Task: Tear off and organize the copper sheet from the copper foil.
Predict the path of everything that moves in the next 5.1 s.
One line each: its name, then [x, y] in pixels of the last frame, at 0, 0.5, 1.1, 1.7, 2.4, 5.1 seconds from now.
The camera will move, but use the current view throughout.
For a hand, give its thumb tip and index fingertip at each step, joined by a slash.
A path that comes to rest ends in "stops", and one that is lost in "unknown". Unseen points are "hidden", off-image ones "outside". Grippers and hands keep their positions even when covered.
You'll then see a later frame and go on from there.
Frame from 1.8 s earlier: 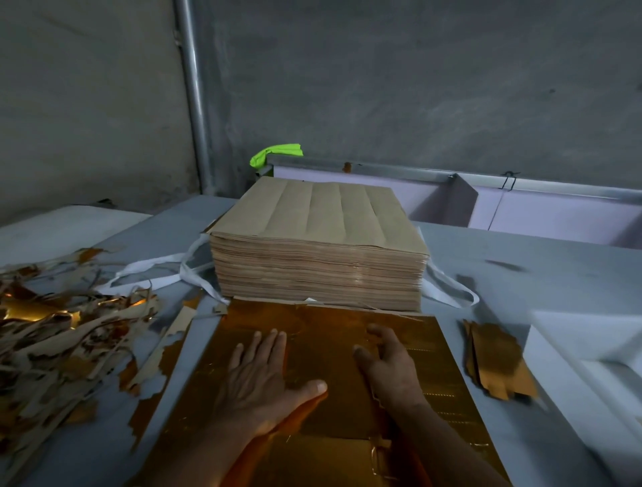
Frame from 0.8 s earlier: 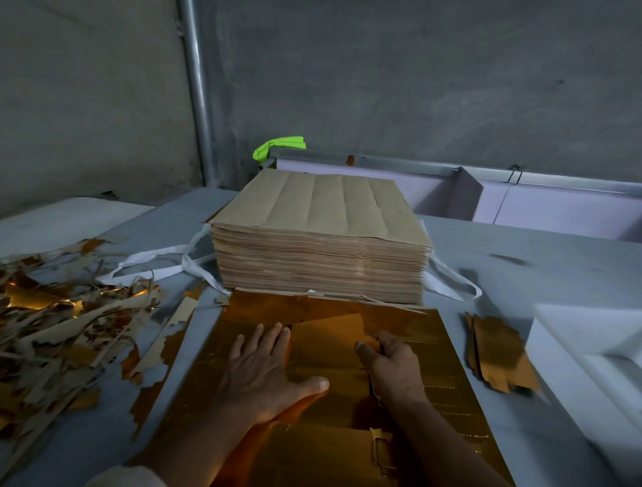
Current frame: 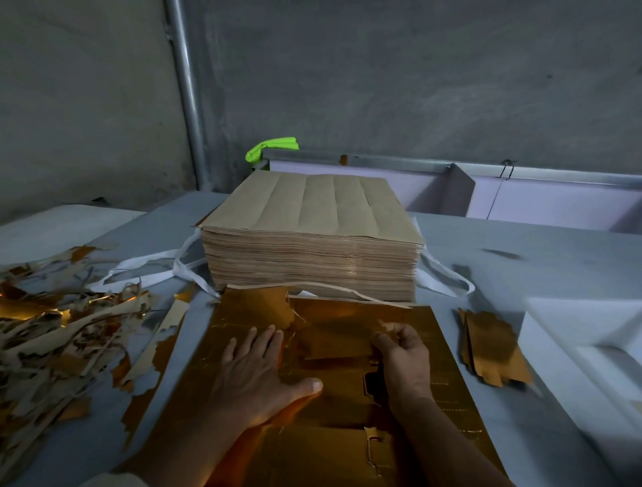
left hand: [320, 386]/[279, 323] [319, 383]/[280, 324] [298, 337]/[307, 310] [303, 331]/[304, 316] [306, 302]/[301, 311] unknown

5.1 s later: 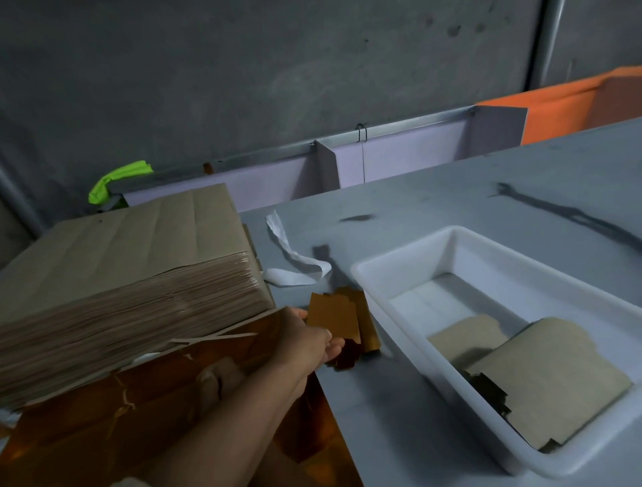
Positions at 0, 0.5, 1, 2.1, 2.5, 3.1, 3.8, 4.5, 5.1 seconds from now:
die-cut copper foil piece: hidden hidden hidden [162, 460] [168, 454] [173, 468] [173, 478] [172, 438] [171, 431]

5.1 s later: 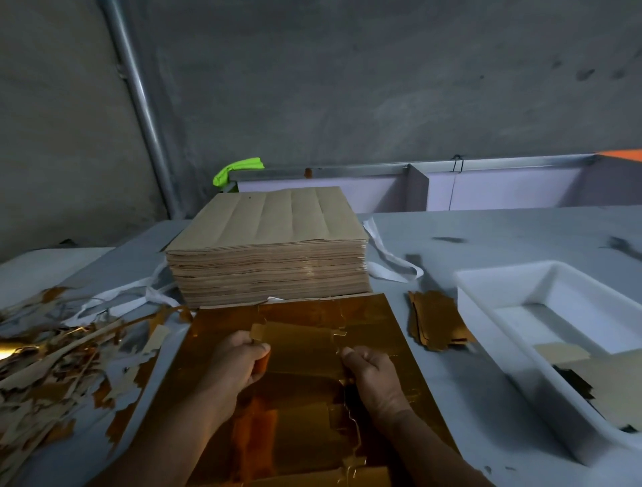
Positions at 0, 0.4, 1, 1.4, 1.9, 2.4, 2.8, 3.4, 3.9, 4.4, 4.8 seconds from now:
die-cut copper foil piece: [299, 349] [275, 357] [295, 331] [314, 333] [321, 339] [322, 326] [364, 285] [405, 303] [439, 318] stops
left hand: [266, 346]/[266, 337] [243, 339]/[241, 326] [259, 327]/[257, 321] [284, 343]/[285, 333] [287, 346]/[288, 335] [295, 331]/[291, 322] [348, 297]/[350, 297] unknown
right hand: [343, 347]/[345, 369] [344, 357]/[344, 372] [351, 334]/[344, 368] [347, 345]/[337, 358] [346, 344]/[340, 355] [348, 349]/[343, 361] [341, 354]/[334, 363] unknown

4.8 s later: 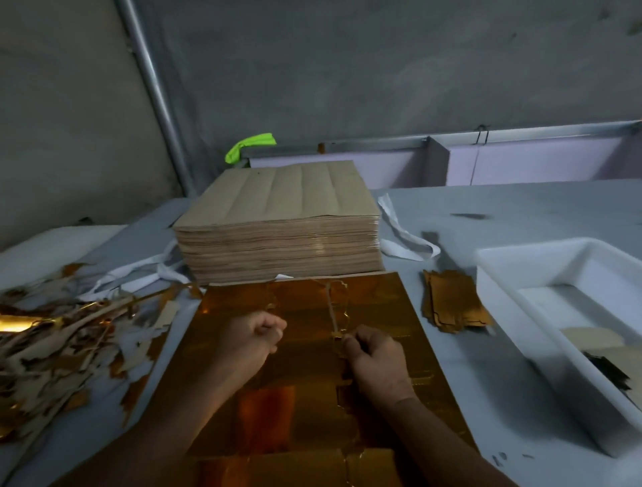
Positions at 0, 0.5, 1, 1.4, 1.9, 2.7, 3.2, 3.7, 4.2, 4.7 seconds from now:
die-cut copper foil piece: hidden [306, 416] [306, 416] [309, 411] [291, 406] [313, 403] [326, 346] [329, 345] [340, 313] [349, 308]
left hand: [281, 326]/[291, 321] [292, 405]/[297, 372] [283, 392]/[290, 376] [280, 381]/[286, 374] [221, 351]/[230, 339] [254, 377]/[262, 351] [267, 322]/[277, 333] [299, 314]/[303, 310] [306, 321]/[306, 312] [314, 311]/[319, 308]
right hand: [343, 334]/[341, 351] [337, 339]/[337, 351] [330, 338]/[331, 350] [313, 366]/[322, 384] [315, 358]/[320, 383] [335, 359]/[339, 382] [360, 330]/[358, 347] [364, 323]/[362, 347] [370, 321]/[356, 335] [371, 326]/[356, 336]

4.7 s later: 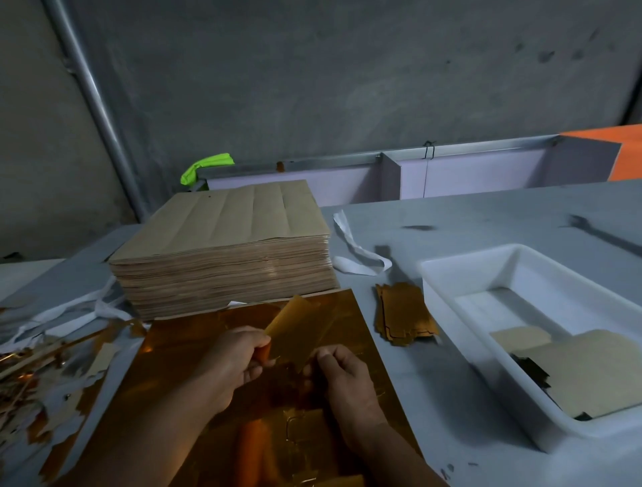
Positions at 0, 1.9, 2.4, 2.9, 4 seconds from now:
die-cut copper foil piece: [301, 331] [405, 311] stops

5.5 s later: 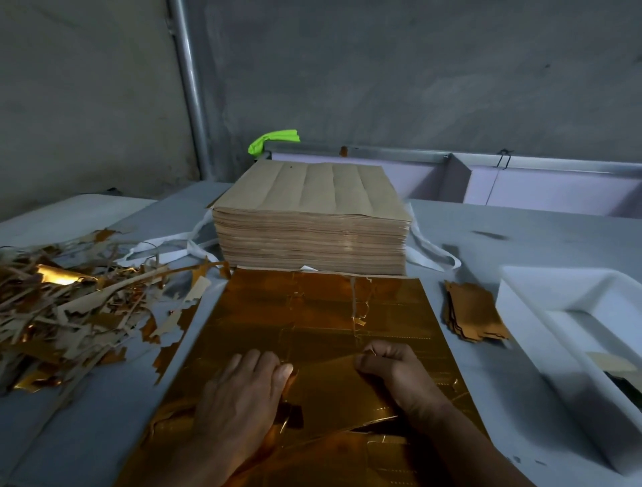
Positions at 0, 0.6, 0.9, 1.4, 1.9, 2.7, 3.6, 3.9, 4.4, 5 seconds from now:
die-cut copper foil piece: [339, 396] [385, 342] [387, 343] [385, 347] [386, 350] [383, 352] [382, 312] [383, 307] [388, 300] [452, 281]
left hand: [281, 370]/[289, 361] [289, 360]/[284, 362] [299, 315]/[292, 326] [336, 304]/[334, 307] [334, 318]/[343, 323] [326, 314]/[334, 323] [339, 295]/[343, 297] [338, 294]/[341, 292] [346, 287]/[346, 285] [407, 286]/[412, 286]
right hand: [354, 355]/[356, 369] [400, 323]/[404, 334] [398, 324]/[404, 340] [395, 325]/[403, 341] [394, 328]/[408, 347] [394, 330]/[404, 346] [402, 320]/[402, 342] [394, 328]/[400, 346] [400, 332]/[401, 340] [396, 329]/[388, 338]

